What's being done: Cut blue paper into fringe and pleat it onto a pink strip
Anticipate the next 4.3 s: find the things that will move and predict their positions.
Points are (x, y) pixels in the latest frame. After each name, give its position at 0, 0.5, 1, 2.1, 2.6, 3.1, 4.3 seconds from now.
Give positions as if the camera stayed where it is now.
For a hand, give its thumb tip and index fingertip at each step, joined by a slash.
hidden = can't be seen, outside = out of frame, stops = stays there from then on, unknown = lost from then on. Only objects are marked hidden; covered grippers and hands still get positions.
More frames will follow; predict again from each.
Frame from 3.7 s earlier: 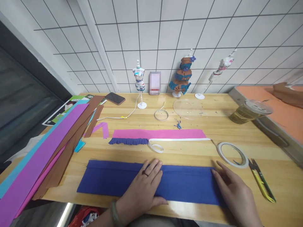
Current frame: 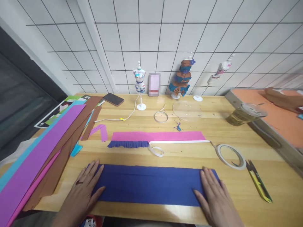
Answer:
wide dark blue paper strip: (154, 185) (155, 185) (153, 185) (158, 184) (149, 187) (122, 164) (118, 163)
left hand: (104, 187)/(104, 166) (113, 191)/(114, 166) (130, 193)/(132, 168) (113, 177)/(115, 163) (93, 177)/(89, 175) (80, 120)/(77, 111) (117, 150)/(116, 158)
right hand: (193, 192)/(198, 172) (176, 190)/(179, 168) (168, 196)/(169, 173) (205, 182)/(202, 169) unknown

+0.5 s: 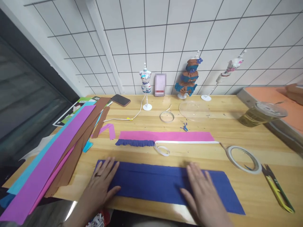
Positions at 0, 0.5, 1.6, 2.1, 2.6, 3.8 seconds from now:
wide dark blue paper strip: (161, 183) (160, 183) (164, 182) (155, 185) (129, 161) (126, 160)
left hand: (120, 186)/(121, 163) (136, 189)/(139, 166) (121, 172)/(123, 160) (103, 171)/(99, 169) (92, 118)/(89, 110) (125, 147)/(124, 155)
right hand: (182, 190)/(186, 168) (174, 195)/(176, 172) (214, 184)/(211, 171) unknown

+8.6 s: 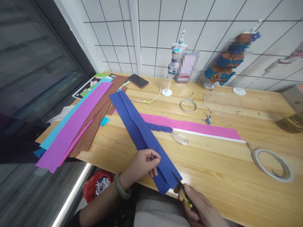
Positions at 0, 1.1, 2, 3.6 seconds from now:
yellow and black thread snips: (186, 195) (185, 196) (180, 189) (189, 181)
right hand: (183, 183)/(180, 199) (184, 184)/(179, 200) (179, 177)/(174, 191) (189, 193)/(184, 177)

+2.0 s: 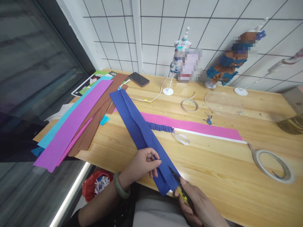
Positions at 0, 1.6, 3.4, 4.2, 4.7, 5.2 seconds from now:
yellow and black thread snips: (181, 190) (191, 182) (184, 191) (177, 182) (175, 179) (175, 179)
right hand: (180, 178)/(175, 191) (191, 194)/(186, 177) (186, 184)/(182, 202) (180, 176)/(177, 196) (176, 173)/(174, 191) (176, 173)/(176, 191)

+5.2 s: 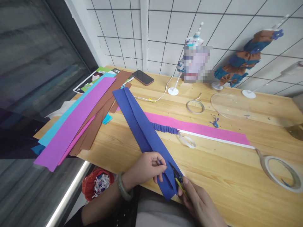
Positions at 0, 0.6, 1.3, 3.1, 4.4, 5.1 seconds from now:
yellow and black thread snips: (180, 183) (180, 183) (179, 182) (174, 168) (174, 169) (169, 161)
right hand: (182, 177)/(181, 196) (181, 178)/(183, 196) (181, 180)/(182, 196) (175, 168)/(172, 186) (177, 168)/(174, 185) (169, 157)/(163, 175)

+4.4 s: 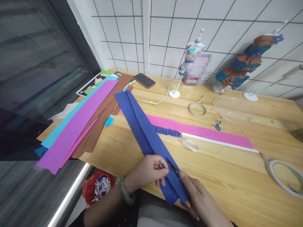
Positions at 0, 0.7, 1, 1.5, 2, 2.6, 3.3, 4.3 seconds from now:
yellow and black thread snips: (177, 173) (172, 164) (172, 164) (171, 163) (171, 164) (171, 165) (170, 168) (164, 160)
left hand: (171, 172)/(168, 171) (170, 172)/(168, 172) (170, 172)/(168, 172) (171, 172)/(168, 172) (171, 171)/(168, 172) (158, 146)/(153, 142) (157, 147)/(154, 145) (157, 147)/(153, 148)
right hand: (179, 171)/(177, 190) (172, 161)/(166, 179) (171, 160)/(166, 181) (171, 161)/(166, 181) (170, 160)/(168, 180) (172, 160)/(169, 174) (171, 161)/(172, 179) (165, 152)/(164, 167)

